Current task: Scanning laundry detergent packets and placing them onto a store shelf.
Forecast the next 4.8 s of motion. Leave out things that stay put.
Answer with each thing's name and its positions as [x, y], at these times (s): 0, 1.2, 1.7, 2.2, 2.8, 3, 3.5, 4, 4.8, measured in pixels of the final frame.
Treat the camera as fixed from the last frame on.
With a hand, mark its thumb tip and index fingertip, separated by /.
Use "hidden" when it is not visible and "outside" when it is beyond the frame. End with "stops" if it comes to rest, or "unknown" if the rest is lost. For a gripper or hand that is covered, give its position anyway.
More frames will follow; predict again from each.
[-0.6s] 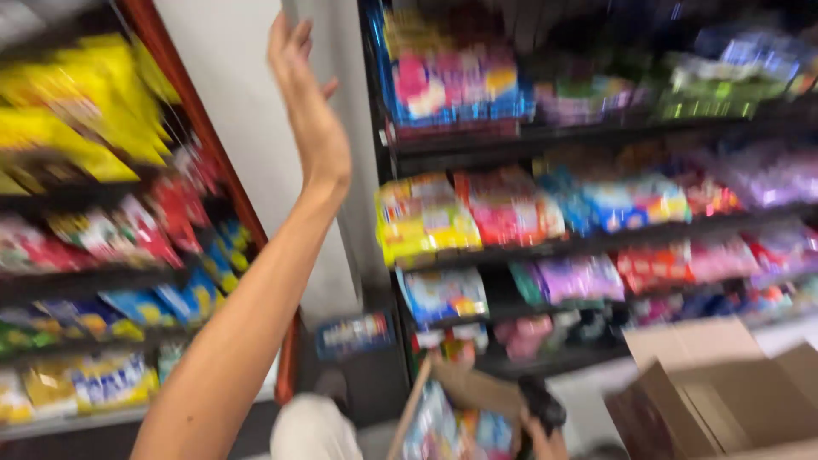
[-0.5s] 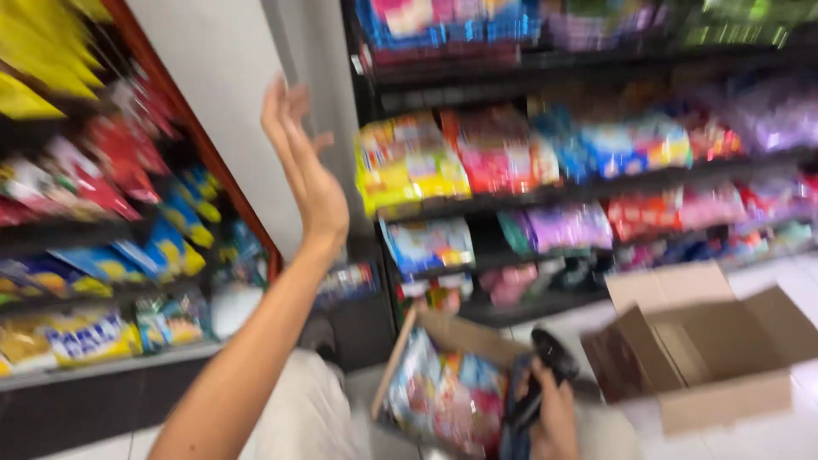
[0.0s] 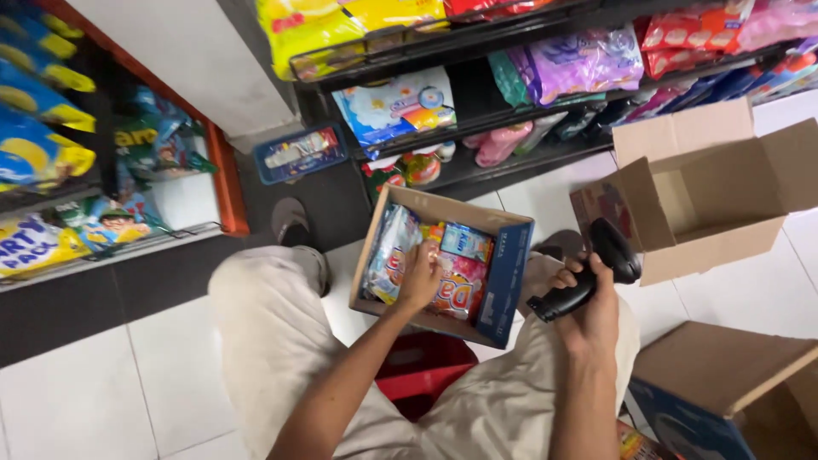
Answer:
black barcode scanner: [593, 271] [581, 251] [480, 246] [433, 259] [488, 245] [475, 244] [425, 256] [420, 259] [429, 251]
small light-blue detergent packet: [467, 243] [448, 233] [411, 227] [410, 232] [363, 222] [379, 215] [369, 203] stops
left hand: [434, 263]/[430, 238] [448, 245]/[452, 230] [375, 223]/[389, 210] [382, 237]/[411, 233] [334, 216]/[368, 201] [353, 211]/[360, 203] [346, 208]/[340, 195] stops
right hand: [596, 258]/[582, 260] [587, 238]/[572, 240] [458, 254]/[462, 249] [410, 272]/[421, 255] [461, 247]/[466, 242] [450, 251]/[453, 250] [415, 276]/[426, 260] [413, 281]/[423, 266] [415, 272]/[426, 266]

